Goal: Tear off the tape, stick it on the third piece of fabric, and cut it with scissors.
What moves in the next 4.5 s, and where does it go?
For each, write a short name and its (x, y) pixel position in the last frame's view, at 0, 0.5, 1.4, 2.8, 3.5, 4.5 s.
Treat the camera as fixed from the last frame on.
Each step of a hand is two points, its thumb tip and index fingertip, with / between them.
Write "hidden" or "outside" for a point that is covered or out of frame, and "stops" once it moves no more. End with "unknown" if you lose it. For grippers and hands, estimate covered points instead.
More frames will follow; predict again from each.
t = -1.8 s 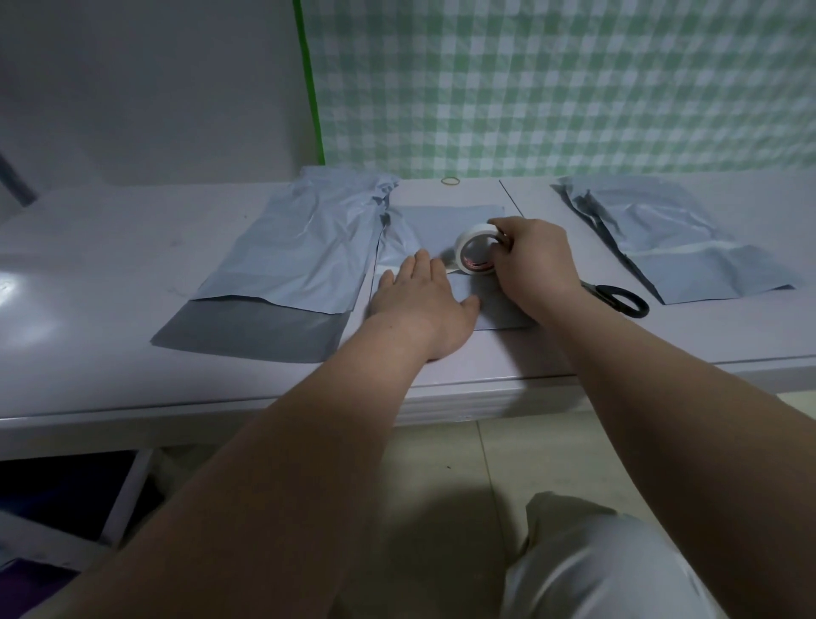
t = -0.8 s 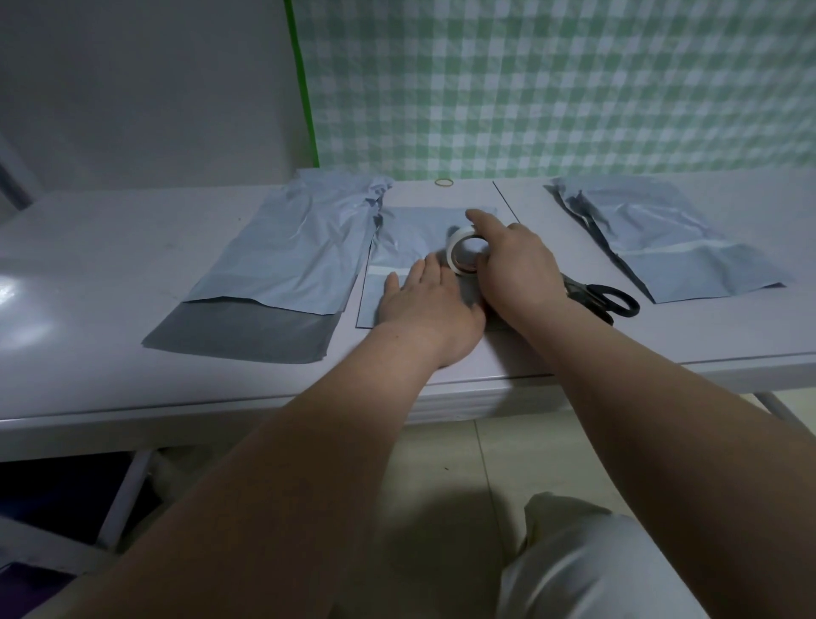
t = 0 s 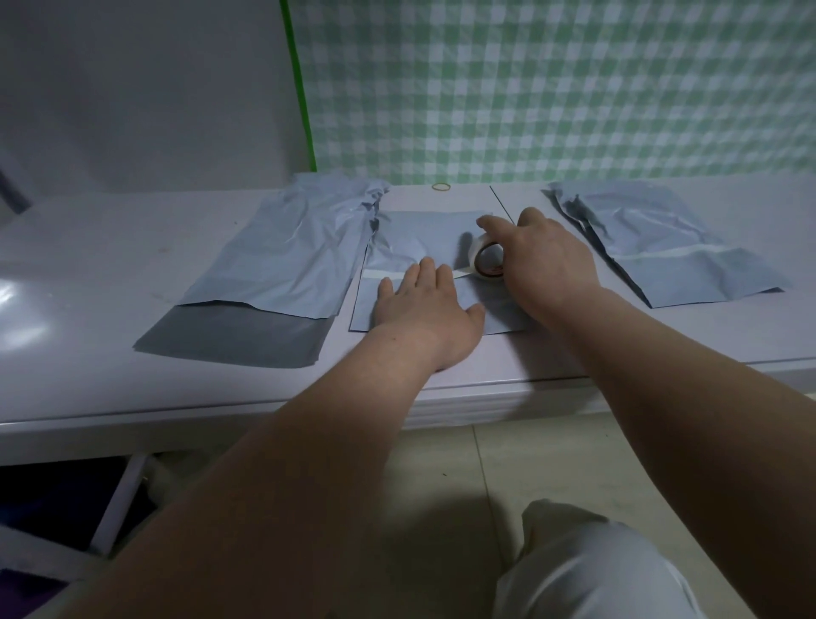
white tape roll: (490, 257) (483, 256) (503, 256) (526, 253) (509, 247) (526, 251)
left hand: (475, 299)/(441, 258) (487, 299)/(456, 257) (492, 297)/(456, 258) (513, 298)/(477, 260) (522, 299)/(491, 266) (543, 299)/(498, 262)
right hand: (509, 243)/(487, 211) (501, 248)/(483, 206) (536, 245)/(524, 226) (568, 238)/(550, 221) (521, 219)/(532, 223) (545, 236)/(551, 229)

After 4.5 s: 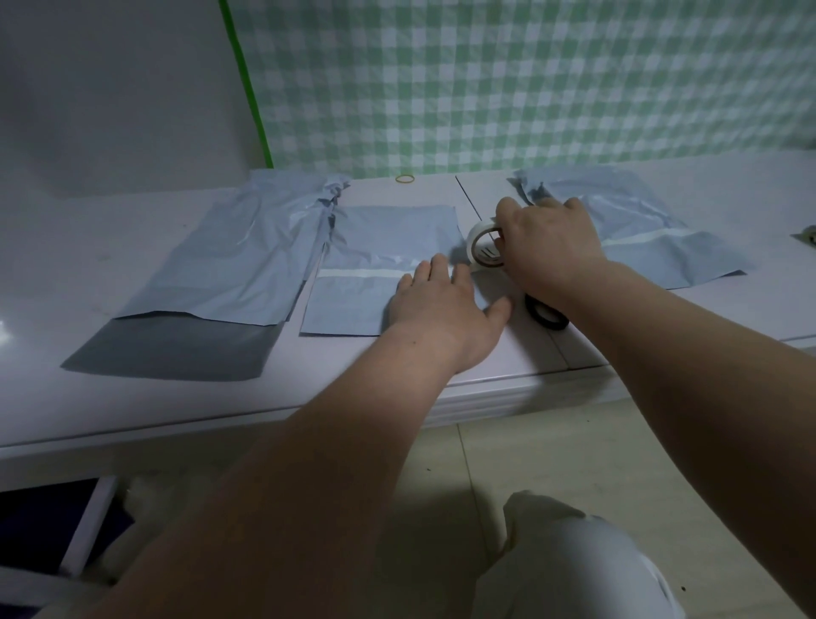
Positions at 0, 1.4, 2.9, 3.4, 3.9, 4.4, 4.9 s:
white tape roll: (487, 244) (454, 240) (447, 235) (446, 234) (443, 234) (437, 233) (430, 229)
black-handled scissors: (543, 310) (552, 292) (525, 285) (515, 288) (507, 271) (503, 269) (496, 260)
gray plastic mailer bag: (390, 265) (431, 287) stops
left hand: (504, 294)/(459, 257) (445, 238)/(441, 242) (441, 238)/(442, 244) (438, 239)/(442, 239) (433, 238)/(442, 243) (426, 238)/(437, 242) (421, 239)/(434, 241)
right hand: (506, 228)/(512, 220) (560, 295)/(564, 279) (498, 251)/(471, 293) (490, 253)/(472, 294) (485, 243)/(470, 285) (485, 240)/(469, 285) (481, 233)/(464, 278)

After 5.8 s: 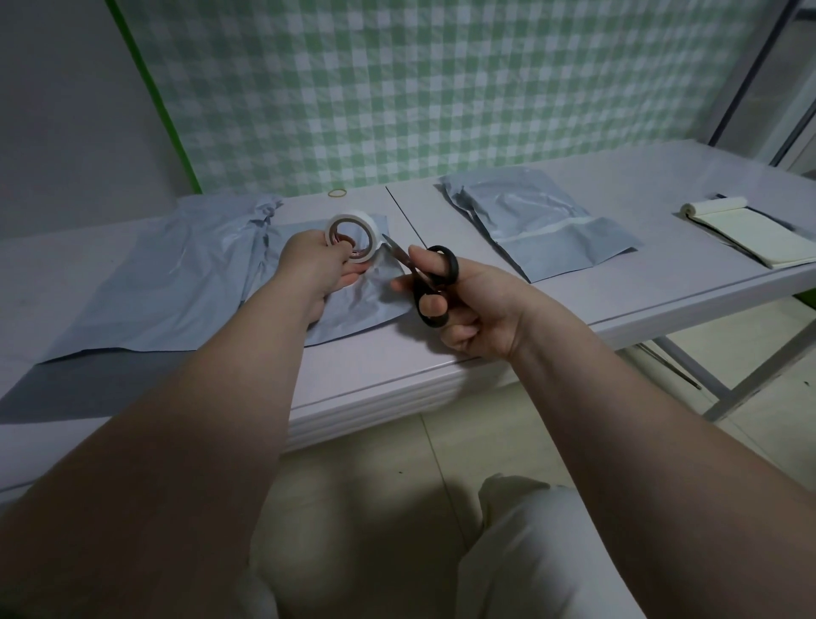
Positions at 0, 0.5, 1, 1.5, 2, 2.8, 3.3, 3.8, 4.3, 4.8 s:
white tape roll: (353, 237) (354, 238) (415, 232) (426, 254) stops
black-handled scissors: (420, 272) (424, 265) (475, 268) (472, 278) (482, 285) stops
gray plastic mailer bag: (342, 294) (342, 294) (342, 294) (342, 294) (342, 294) (342, 294) (342, 294) (342, 294) (342, 294) (303, 271)
left hand: (347, 244)/(357, 242) (349, 247)/(356, 242) (408, 229)/(403, 229) (399, 228)/(412, 231) (313, 292)/(318, 298) (301, 310)/(280, 276) (332, 347)/(332, 297) (287, 354)/(254, 331) (290, 314)/(280, 328) (266, 283)/(270, 269)
right hand: (405, 250)/(397, 289) (412, 250)/(404, 284) (479, 273)/(507, 269) (494, 272)/(501, 267) (331, 286)/(326, 292) (358, 296)/(381, 289) (334, 320)/(336, 292) (374, 325)/(408, 299) (383, 287)/(398, 294) (398, 237)/(412, 224)

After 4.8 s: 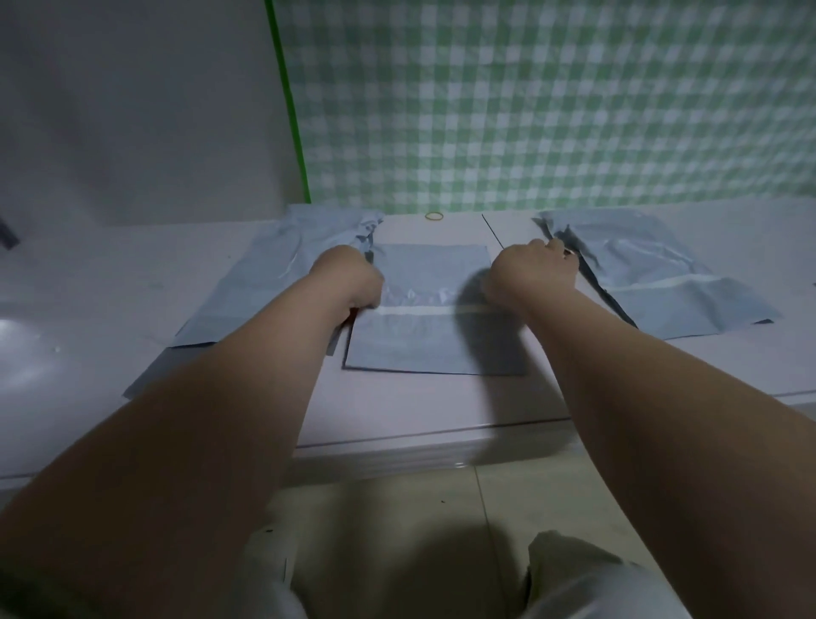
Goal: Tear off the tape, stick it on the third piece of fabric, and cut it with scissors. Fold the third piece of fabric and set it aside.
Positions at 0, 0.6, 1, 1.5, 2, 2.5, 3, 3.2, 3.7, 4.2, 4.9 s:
gray plastic mailer bag: (433, 304) (436, 268) (470, 231) (681, 280) (673, 307) (652, 289) (625, 278) (615, 269) (638, 269) (649, 276) (654, 273)
left hand: (367, 299)/(370, 285) (378, 256)/(394, 242) (419, 222)/(433, 190) (645, 279)/(626, 222) (643, 280)/(630, 253) (617, 287)/(611, 247) (594, 272)/(589, 232) (583, 260)/(577, 222) (626, 276)/(586, 230) (628, 293)/(619, 289) (304, 264)/(318, 256)
right hand: (503, 272)/(515, 259) (493, 250)/(490, 254) (513, 206)/(509, 208) (729, 252)/(705, 220) (706, 272)/(709, 277) (723, 273)/(682, 270) (683, 261)/(650, 250) (669, 253)/(640, 239) (707, 271)/(679, 260) (719, 266)/(706, 254) (403, 275)/(393, 286)

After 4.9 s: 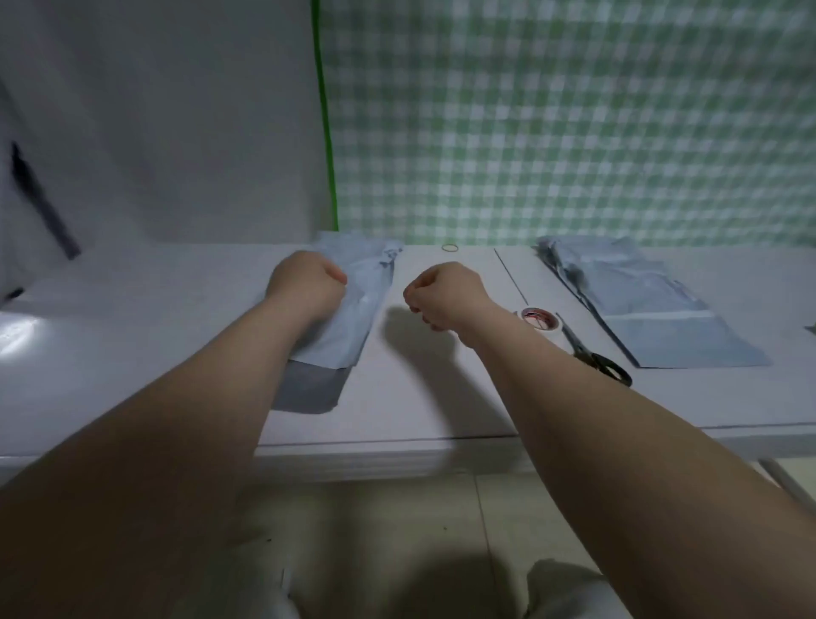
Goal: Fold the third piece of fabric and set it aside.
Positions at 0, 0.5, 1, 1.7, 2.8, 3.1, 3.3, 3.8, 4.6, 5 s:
gray plastic mailer bag: (338, 319) (318, 315) (316, 297) (370, 261) (454, 425) (455, 421) (447, 396) (443, 363) stops
left hand: (335, 284)/(346, 279) (267, 303)/(266, 296) (270, 280)/(271, 278) (323, 249)/(337, 216) (406, 321)/(410, 309) (442, 346)/(446, 300) (429, 322)/(432, 284) (435, 306)/(429, 266) (418, 390)/(421, 344) (422, 501)/(428, 377)
right hand: (422, 299)/(412, 308) (370, 299)/(361, 293) (360, 282)/(358, 275) (407, 215)/(390, 214) (492, 314)/(492, 319) (457, 336)/(456, 302) (449, 323)/(449, 287) (448, 303)/(455, 266) (465, 386)/(467, 342) (450, 457)/(469, 369)

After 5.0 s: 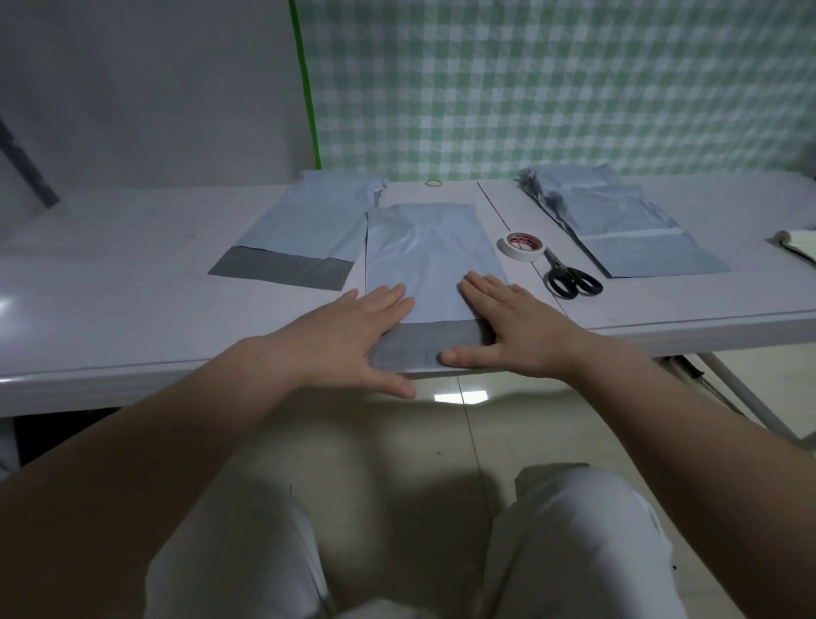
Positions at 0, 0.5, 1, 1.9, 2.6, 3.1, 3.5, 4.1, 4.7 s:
gray plastic mailer bag: (430, 276) (433, 266) (437, 256) (429, 257) stops
left hand: (416, 392)/(416, 292) (401, 333)/(416, 297) (383, 272)/(367, 296) (376, 272)/(365, 271) (362, 285)/(370, 297) (403, 288)/(375, 287) (414, 287)/(423, 270) (384, 294)/(402, 262) (352, 301)/(371, 259)
right hand: (439, 355)/(455, 284) (485, 336)/(480, 299) (499, 278)/(508, 300) (500, 266)/(507, 279) (503, 263)/(503, 271) (501, 273)/(503, 266) (427, 286)/(416, 290) (475, 283)/(464, 289) (509, 294)/(483, 280)

